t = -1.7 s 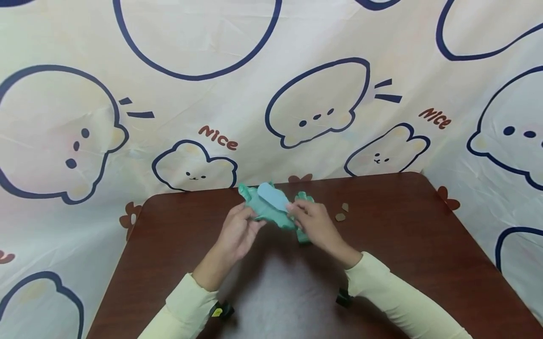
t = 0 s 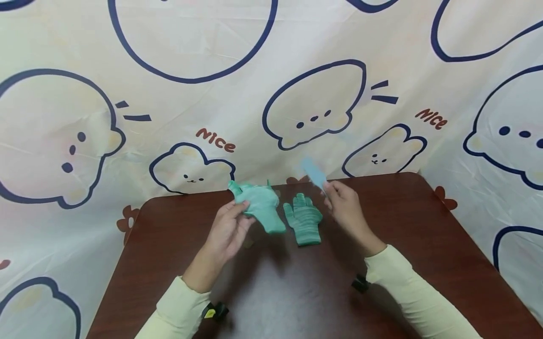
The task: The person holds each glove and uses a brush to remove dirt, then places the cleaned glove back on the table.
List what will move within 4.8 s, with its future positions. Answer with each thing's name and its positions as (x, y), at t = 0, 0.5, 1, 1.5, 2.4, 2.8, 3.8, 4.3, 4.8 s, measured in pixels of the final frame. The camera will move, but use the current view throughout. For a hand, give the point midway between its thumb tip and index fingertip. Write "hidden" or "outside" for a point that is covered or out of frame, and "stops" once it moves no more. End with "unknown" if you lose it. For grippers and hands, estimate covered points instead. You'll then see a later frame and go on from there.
mint green knit glove: (260, 203) (270, 211) (265, 202) (273, 210) (269, 205) (272, 210) (269, 208) (256, 200) (272, 209)
light blue brush: (320, 181) (283, 205) (309, 187) (283, 204) (302, 194) (291, 205) (286, 207) (315, 192) (290, 207)
left hand: (245, 197) (261, 197) (249, 194) (261, 197) (255, 197) (258, 197) (255, 195) (239, 192) (259, 195)
right hand: (315, 191) (285, 214) (307, 196) (286, 214) (303, 204) (294, 215) (291, 218) (312, 201) (294, 218)

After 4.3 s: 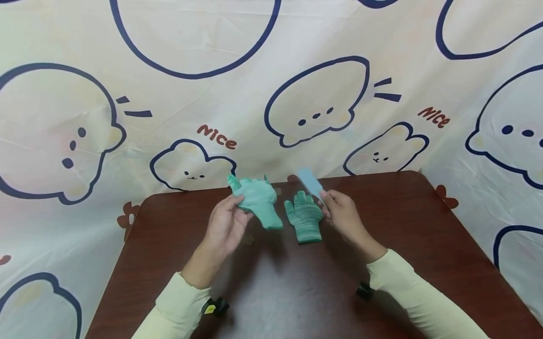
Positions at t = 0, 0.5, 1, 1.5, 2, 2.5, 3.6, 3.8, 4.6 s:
mint green knit glove: (258, 198) (274, 206) (268, 202) (262, 209) (268, 211) (270, 217) stops
light blue brush: (316, 190) (292, 205) (319, 192) (335, 198) (330, 208) stops
left hand: (241, 190) (260, 193) (250, 192) (241, 198) (249, 202) (252, 207) (246, 217) (247, 220) (244, 214)
right hand: (313, 199) (295, 216) (317, 201) (330, 202) (325, 210) (324, 213) stops

